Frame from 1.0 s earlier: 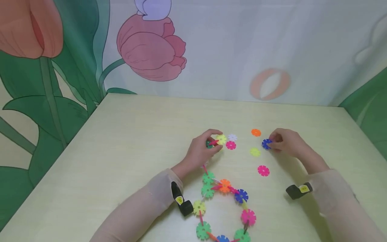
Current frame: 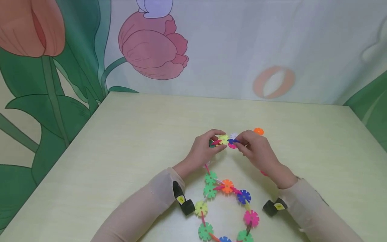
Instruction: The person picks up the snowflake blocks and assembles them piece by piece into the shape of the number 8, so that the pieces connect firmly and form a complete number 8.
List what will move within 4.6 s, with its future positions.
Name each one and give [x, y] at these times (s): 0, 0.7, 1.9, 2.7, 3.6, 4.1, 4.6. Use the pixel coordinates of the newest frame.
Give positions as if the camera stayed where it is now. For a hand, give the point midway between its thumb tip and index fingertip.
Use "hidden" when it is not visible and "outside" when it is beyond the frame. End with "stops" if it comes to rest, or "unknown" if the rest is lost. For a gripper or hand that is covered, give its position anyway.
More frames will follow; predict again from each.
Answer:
multicolored snowflake block assembly: [227, 186] [231, 191] [232, 193] [232, 193] [233, 193] stops
yellow snowflake block: [258, 152] [258, 152] [258, 152] [258, 149] [239, 142] [236, 144] [235, 145]
right hand: [232, 143] [232, 141] [250, 144] [253, 148] [237, 140] [234, 141] [233, 143]

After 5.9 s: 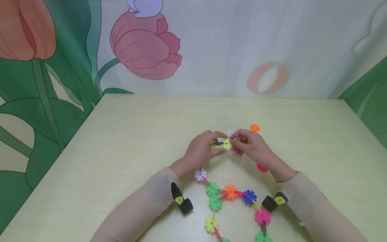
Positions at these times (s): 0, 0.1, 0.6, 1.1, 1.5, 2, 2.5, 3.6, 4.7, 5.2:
blue snowflake block: [218, 143] [218, 143] [216, 144] [215, 143] [214, 142] [214, 141] [214, 141] [210, 141] [206, 141] [206, 142]
yellow snowflake block: [227, 143] [227, 143] [224, 143] [223, 142] [222, 141] [222, 140] [222, 140] [217, 140] [211, 138] [211, 138]
pink snowflake block: [229, 142] [229, 142] [229, 142] [229, 141] [231, 141] [233, 137] [232, 143] [225, 141] [220, 142] [221, 142]
right hand: [227, 141] [228, 140] [230, 138] [226, 140] [228, 139] [232, 138] [231, 143] [223, 143] [232, 133] [228, 133]

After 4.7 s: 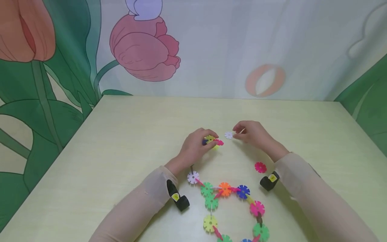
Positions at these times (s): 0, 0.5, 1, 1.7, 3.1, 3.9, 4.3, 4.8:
white snowflake block: [229, 135] [229, 135] [230, 136] [229, 143] [230, 145] [227, 144] [223, 145] [223, 142]
right hand: [230, 134] [226, 134] [227, 134] [229, 142] [228, 143] [224, 141] [221, 141] [233, 133]

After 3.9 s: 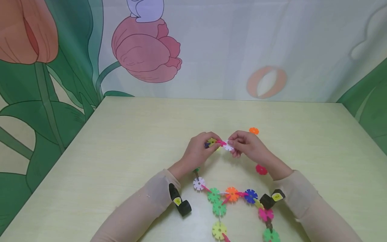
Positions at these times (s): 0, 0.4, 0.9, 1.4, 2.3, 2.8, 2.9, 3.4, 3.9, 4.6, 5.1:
multicolored snowflake block assembly: [232, 194] [230, 195] [229, 192] [231, 187] [231, 187] [230, 190] [230, 190] [229, 192] [231, 195] [229, 194] [227, 184]
pink snowflake block: [221, 143] [217, 145] [216, 143] [214, 141] [214, 141] [214, 141] [214, 141] [215, 142] [213, 141] [209, 142] [204, 139]
white snowflake block: [228, 146] [225, 147] [224, 143] [222, 141] [222, 140] [222, 141] [222, 141] [223, 141] [221, 142] [216, 141] [209, 138]
orange snowflake block: [254, 131] [254, 131] [254, 130] [253, 129] [250, 129] [235, 141] [233, 142] [231, 145] [228, 146] [224, 145] [218, 141]
left hand: [219, 142] [221, 144] [221, 143] [220, 141] [219, 140] [219, 141] [219, 141] [220, 141] [219, 141] [216, 140] [211, 137]
right hand: [225, 142] [222, 143] [234, 134] [249, 129] [247, 130] [234, 142] [233, 144] [232, 147] [228, 149] [225, 149] [219, 144]

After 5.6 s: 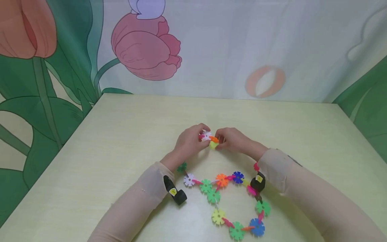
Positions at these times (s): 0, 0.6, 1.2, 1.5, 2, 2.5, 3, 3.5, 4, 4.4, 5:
multicolored snowflake block assembly: [222, 180] [221, 180] [221, 180] [222, 180] [225, 185] [228, 187] [232, 189] [246, 181] [245, 175] stops
pink snowflake block: [201, 136] [201, 137] [201, 137] [201, 137] [205, 139] [208, 141] [209, 143] [209, 145] hidden hidden hidden
white snowflake block: [206, 136] [207, 136] [206, 136] [207, 136] [211, 138] [213, 140] [214, 142] [213, 145] hidden hidden hidden
orange snowflake block: [214, 139] [214, 140] [214, 140] [215, 140] [219, 142] [221, 144] [222, 145] [221, 144] [216, 148] [218, 151] [219, 152]
yellow snowflake block: [213, 145] [214, 144] [222, 142] [226, 144] [227, 147] [228, 148] [228, 148] [228, 144] [224, 147] [226, 151] [227, 153]
pink snowflake block: [257, 167] [257, 167] [257, 167] [257, 167] [257, 167] [257, 167] [257, 167] hidden hidden hidden [254, 157]
left hand: [209, 135] [208, 135] [210, 135] [211, 136] [214, 138] [216, 140] [217, 141] [217, 143] [222, 146] [223, 150] [225, 152]
right hand: [214, 143] [213, 143] [221, 141] [223, 144] [225, 146] [227, 147] [226, 147] [227, 141] [224, 142] [235, 143] [249, 156]

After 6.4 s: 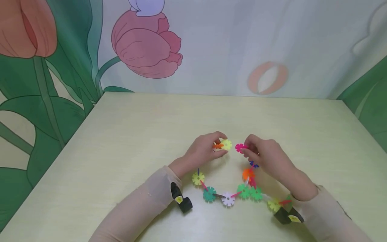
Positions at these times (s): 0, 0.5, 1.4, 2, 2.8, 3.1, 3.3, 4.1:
multicolored snowflake block assembly: [249, 175] [248, 174] [250, 173] [249, 172] [243, 164] [241, 162] [238, 160] [235, 159]
blue snowflake block: [198, 171] [200, 172] [201, 175] [200, 175] [207, 187] [215, 192] [219, 193] [233, 200]
yellow snowflake block: hidden hidden hidden hidden [202, 178] [208, 184] [211, 187] [223, 197]
pink snowflake block: hidden hidden hidden hidden hidden [209, 174] [211, 176] [219, 188]
orange snowflake block: [218, 146] [219, 146] [218, 147] [216, 148] hidden hidden hidden [216, 172]
yellow snowflake block: [226, 145] [227, 145] [225, 145] [223, 146] [219, 151] [219, 154] [219, 155] hidden
pink snowflake block: [241, 148] [236, 148] [233, 148] [232, 149] [228, 152] [229, 153] [228, 154] [227, 157]
left hand: [225, 144] [225, 144] [227, 145] [225, 145] [223, 150] [224, 153] [225, 154] [222, 159]
right hand: [241, 150] [234, 151] [237, 147] [242, 168] [239, 158] [239, 157] [238, 156] [233, 155]

